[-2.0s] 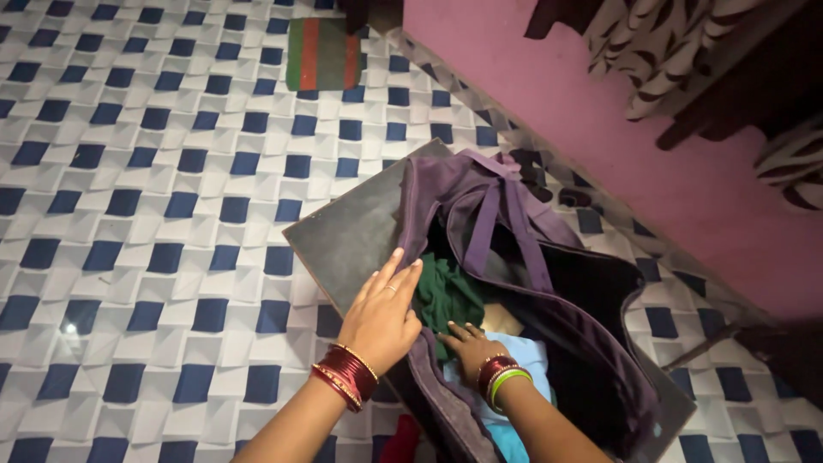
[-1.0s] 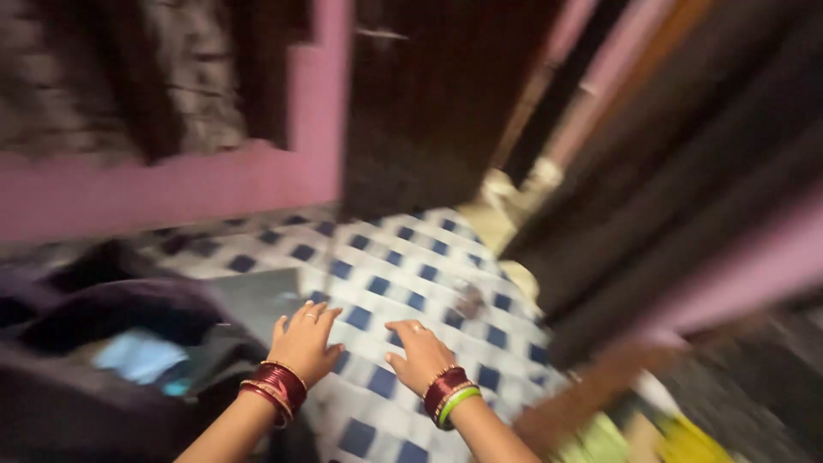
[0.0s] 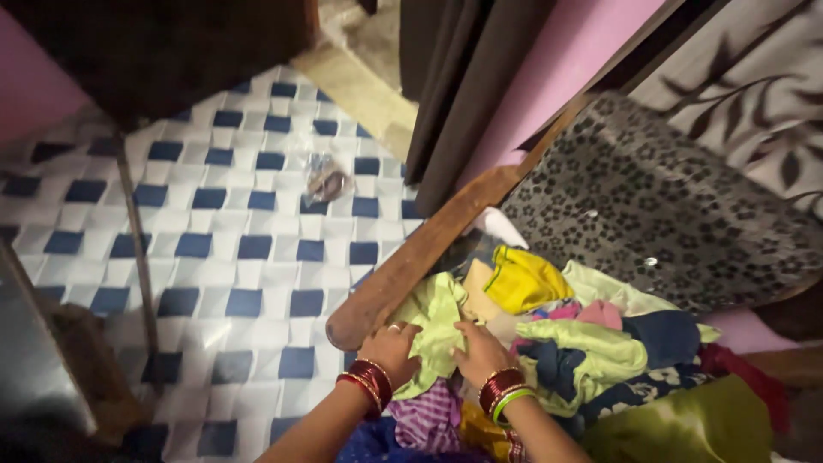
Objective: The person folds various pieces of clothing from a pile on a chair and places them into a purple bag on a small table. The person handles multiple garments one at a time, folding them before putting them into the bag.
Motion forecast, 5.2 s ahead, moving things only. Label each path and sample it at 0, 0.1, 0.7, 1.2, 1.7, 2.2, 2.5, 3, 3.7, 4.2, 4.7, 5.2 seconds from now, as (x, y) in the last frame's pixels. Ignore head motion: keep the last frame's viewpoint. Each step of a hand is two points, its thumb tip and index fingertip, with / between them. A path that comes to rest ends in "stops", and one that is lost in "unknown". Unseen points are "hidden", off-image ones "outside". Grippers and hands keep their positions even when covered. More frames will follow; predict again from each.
light green garment: (432, 324) (426, 325) (418, 330) (428, 327) (398, 384) (304, 398) (297, 371) (330, 333) (262, 336) (221, 353) (278, 389) (322, 352)
left hand: (418, 364)/(417, 333) (412, 369)/(411, 342) (399, 379)/(396, 361) (402, 347)/(420, 338) (412, 360)/(443, 331) (255, 424)/(250, 384) outside/(126, 380) (152, 398)/(128, 361) (137, 361)/(74, 262) (113, 367)/(32, 258) (136, 433)/(84, 332) (139, 359)/(140, 341)
right hand: (453, 353)/(458, 325) (449, 358)/(456, 330) (426, 379)/(426, 338) (436, 366)/(428, 314) (442, 383)/(434, 333) (312, 437)/(292, 327) (214, 333)/(216, 323) (280, 281)/(301, 254) (270, 354)/(220, 317) (171, 454)/(160, 391) (184, 366)/(175, 321) (292, 354)/(278, 314)

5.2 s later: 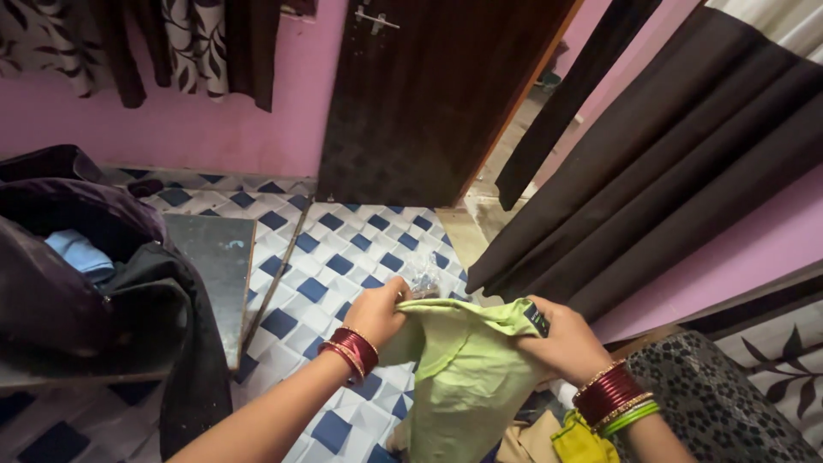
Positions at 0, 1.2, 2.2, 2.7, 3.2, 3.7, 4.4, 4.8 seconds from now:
light green garment: (468, 373) (400, 379) (360, 358) (319, 337) (204, 274) (54, 262) (67, 151) (12, 161)
purple duffel bag: (75, 257) (75, 257) (75, 257) (75, 257) (75, 257) (75, 257) (18, 223) (27, 214)
left hand: (400, 308)/(403, 299) (383, 361)/(350, 288) (344, 312)/(363, 245) (260, 358)/(314, 324) (190, 275)/(182, 265) (58, 259)/(75, 209) (59, 194)/(54, 199) outside
right hand: (520, 339)/(513, 317) (461, 253)/(477, 256) (359, 309)/(357, 283) (357, 287)/(339, 277) (205, 284)/(211, 261) (101, 247)/(97, 170) (122, 162)/(124, 142) (73, 173)/(67, 154)

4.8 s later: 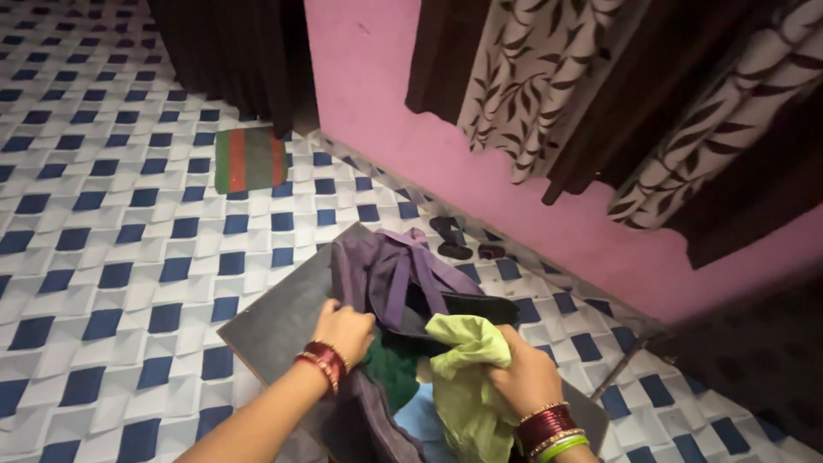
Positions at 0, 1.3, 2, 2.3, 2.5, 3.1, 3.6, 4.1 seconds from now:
light green garment: (468, 383) (360, 331) (375, 351) (375, 351) (375, 351) hidden hidden hidden
purple duffel bag: (414, 332) (416, 330) (392, 352) (392, 352) (392, 352) hidden hidden hidden
left hand: (372, 336)/(366, 332) (336, 356)/(338, 291) (357, 352)/(359, 294) (441, 394)/(461, 337) outside outside unknown
right hand: (487, 363)/(490, 334) (376, 385)/(364, 353) (396, 401)/(401, 367) outside/(509, 443) outside unknown

